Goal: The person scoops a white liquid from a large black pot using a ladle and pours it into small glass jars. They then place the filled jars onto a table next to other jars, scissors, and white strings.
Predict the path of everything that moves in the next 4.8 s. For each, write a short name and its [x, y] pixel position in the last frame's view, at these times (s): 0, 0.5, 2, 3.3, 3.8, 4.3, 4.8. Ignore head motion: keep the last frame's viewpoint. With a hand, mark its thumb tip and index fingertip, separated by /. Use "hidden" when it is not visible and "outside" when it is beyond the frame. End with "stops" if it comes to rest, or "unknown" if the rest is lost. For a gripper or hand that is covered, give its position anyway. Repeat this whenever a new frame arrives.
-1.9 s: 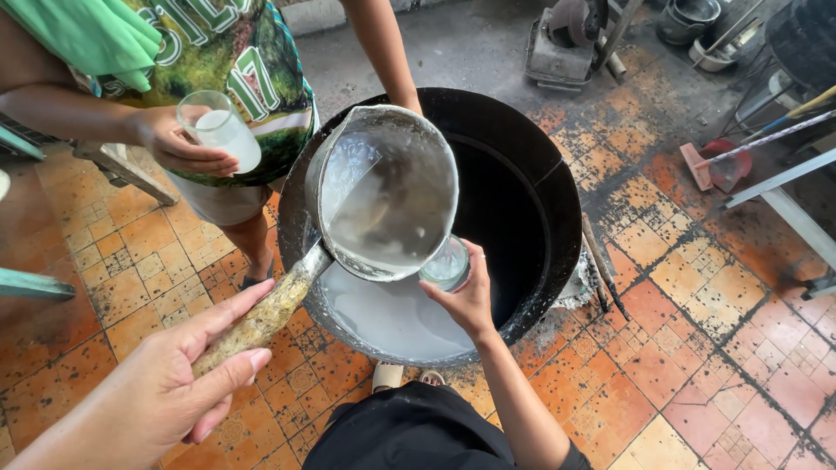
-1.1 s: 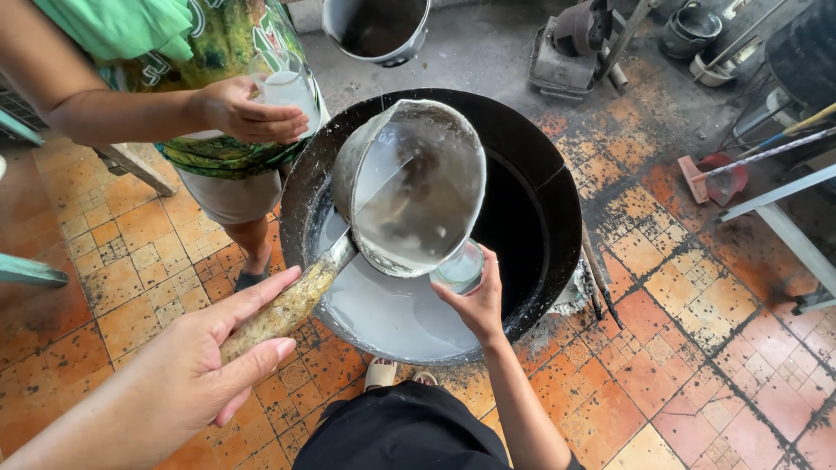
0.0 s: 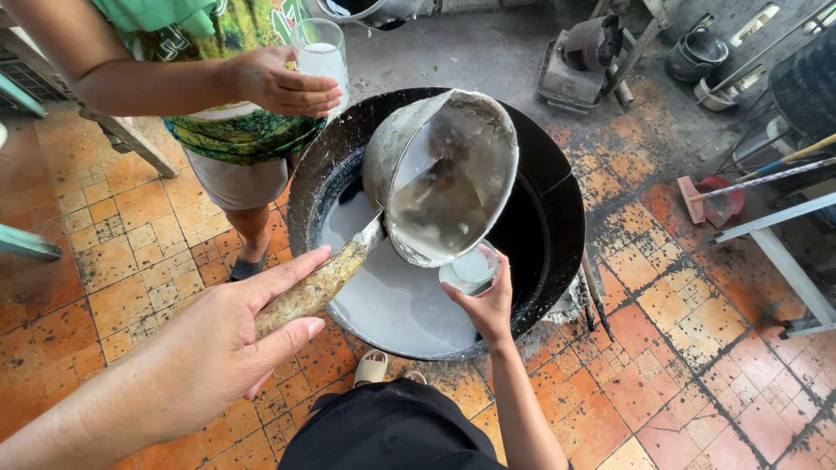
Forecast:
metal ladle with wooden handle: [428, 191] [432, 188] [392, 270] [390, 243] [96, 411] outside outside
small glass jar: [469, 270] [468, 268] [534, 316] [481, 319] [279, 381] outside outside
left hand: [316, 330]/[333, 247] [318, 329]/[335, 245] [344, 325]/[365, 298] [356, 331]/[357, 307] outside outside outside
right hand: [446, 284]/[483, 247] [445, 283]/[482, 245] [506, 327]/[549, 299] [457, 345]/[489, 295] [274, 419]/[281, 346] outside outside

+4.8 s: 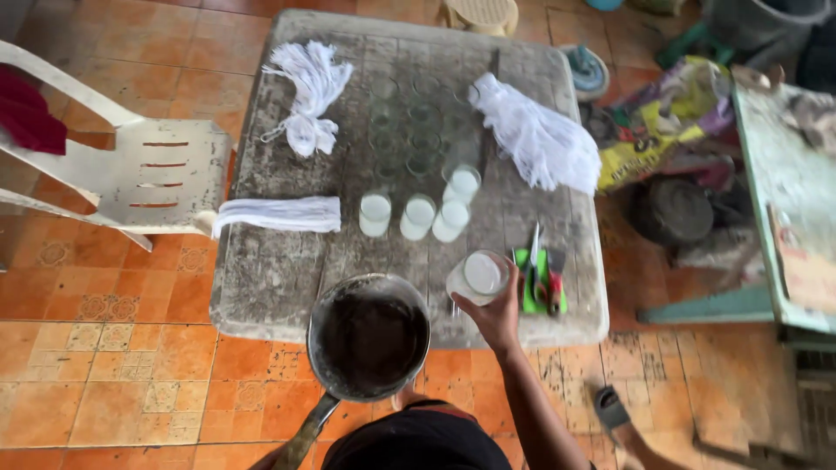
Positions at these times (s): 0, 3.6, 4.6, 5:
metal ladle with wooden handle: [364, 346] [401, 341] outside outside
small glass jar: [478, 278] [433, 182] hidden hidden
small glass jar: hidden [608, 362] outside outside
left hand: [348, 393]/[353, 370] [286, 429]/[305, 393] outside outside
right hand: [455, 294]/[496, 256] [653, 378]/[632, 342] outside outside

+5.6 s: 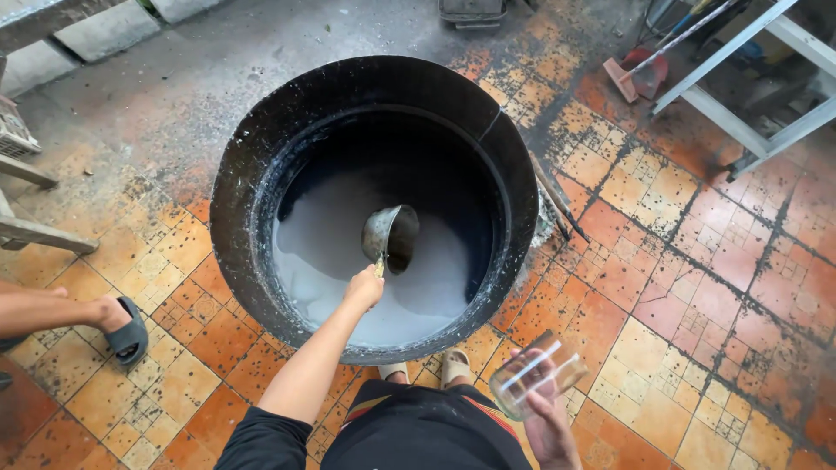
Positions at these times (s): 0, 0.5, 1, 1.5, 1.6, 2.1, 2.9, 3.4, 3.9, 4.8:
metal ladle with wooden handle: [391, 239] [390, 243] [396, 234] [380, 207] [370, 202] [336, 190] [348, 191] [354, 183] [376, 184] [403, 168]
small glass jar: [538, 375] [527, 408] [572, 308] [502, 253] [498, 253] [475, 260] [441, 236] [431, 235] [440, 232] [442, 229]
left hand: [379, 279]/[376, 271] [380, 284]/[375, 281] [363, 294]/[357, 276] [319, 347]/[306, 291] [302, 357]/[294, 294] [255, 405]/[246, 322] [257, 433]/[244, 328] [271, 438]/[241, 320] [299, 423]/[270, 311] [328, 424]/[293, 306]
right hand: [527, 397]/[530, 351] [530, 457]/[530, 395] [531, 324]/[569, 278] [479, 273]/[514, 227] [473, 272]/[508, 222] [450, 272]/[487, 227] [419, 262]/[446, 214] [411, 263]/[436, 212] [419, 261]/[450, 207] [422, 259]/[451, 208]

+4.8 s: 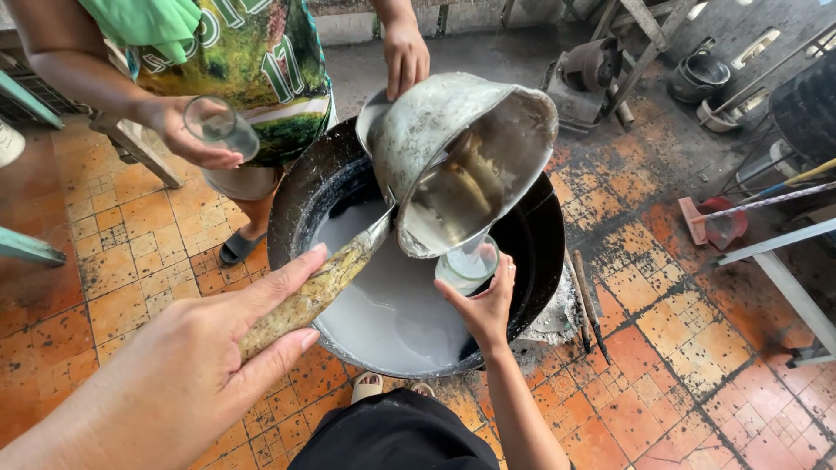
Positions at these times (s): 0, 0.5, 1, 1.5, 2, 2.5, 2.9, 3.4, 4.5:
metal ladle with wooden handle: [449, 176] [492, 191] [474, 191] [422, 198] [409, 267] [406, 264] [395, 219] [391, 205] [424, 281]
small glass jar: [466, 264] [473, 264] [487, 271] [514, 282] [533, 308] [519, 301] [487, 281] [476, 283] [525, 322]
left hand: [309, 345]/[326, 246] [330, 370]/[354, 284] [321, 337]/[343, 258] [356, 262]/[353, 240] [389, 305]/[386, 287] [378, 301]/[374, 286] [300, 291]/[312, 255] [297, 297]/[302, 246] [400, 314]/[398, 297]
right hand: [439, 282]/[481, 250] [445, 281]/[487, 249] [457, 281]/[496, 260] [480, 295]/[528, 270] [497, 315]/[547, 295] [483, 310]/[533, 288] [457, 299]/[505, 265] [448, 300]/[489, 268] [492, 332]/[542, 306]

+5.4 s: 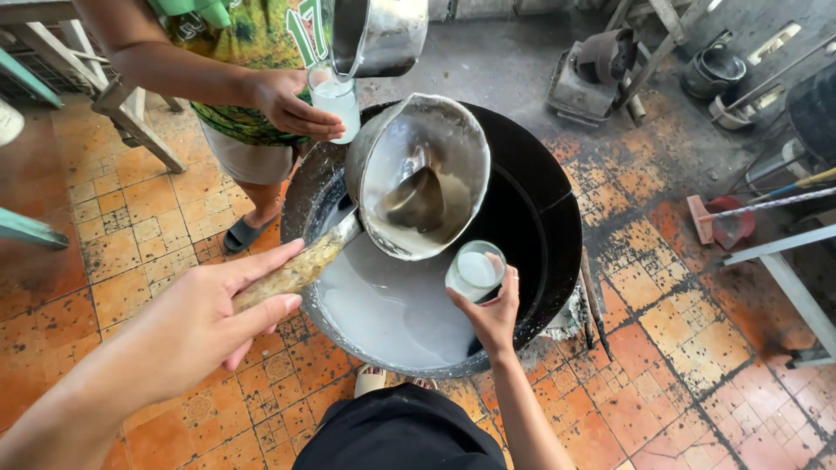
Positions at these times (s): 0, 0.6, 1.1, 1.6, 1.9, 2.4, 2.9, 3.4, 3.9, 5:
metal ladle with wooden handle: [409, 187] [393, 182] [402, 178] [426, 180] [434, 186] [459, 177] [511, 125] [489, 132] [415, 186] [389, 224]
small glass jar: [475, 270] [439, 262] [437, 256] [441, 254] [444, 254] [450, 246] [469, 211] [475, 221] [509, 275] [499, 272]
left hand: [295, 305]/[301, 240] [254, 359]/[269, 264] [255, 390]/[262, 277] [266, 402]/[280, 300] [274, 404]/[290, 307] [282, 390]/[304, 317] [304, 367]/[326, 284] [310, 350]/[310, 253] [369, 270]/[364, 236] [347, 291]/[346, 267]
right hand: [451, 288]/[487, 259] [414, 283]/[447, 241] [413, 282]/[449, 234] [417, 280]/[455, 231] [419, 280]/[456, 232] [429, 272]/[461, 225] [445, 235]/[478, 186] [450, 247]/[485, 195] [480, 296]/[523, 263] [468, 293]/[509, 263]

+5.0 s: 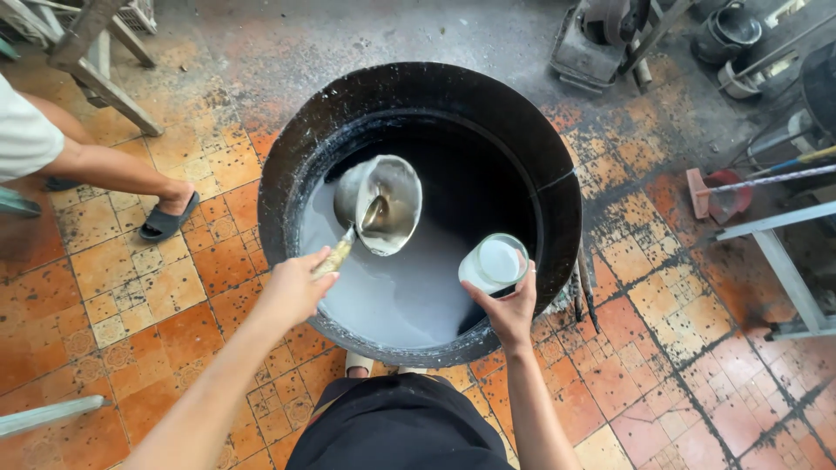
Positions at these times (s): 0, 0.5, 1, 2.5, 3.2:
metal ladle with wooden handle: [376, 209] [385, 150] [397, 158] [375, 264] [362, 218]
small glass jar: [494, 264] [457, 245] [443, 234] [470, 309] [468, 303]
left hand: [331, 282]/[330, 255] [278, 325]/[275, 256] [280, 362]/[267, 281] [331, 315]/[348, 298] [307, 312]/[334, 266]
right hand: [460, 285]/[505, 254] [432, 267]/[467, 238] [416, 255]/[453, 219] [442, 330]/[483, 288] [445, 327]/[479, 283]

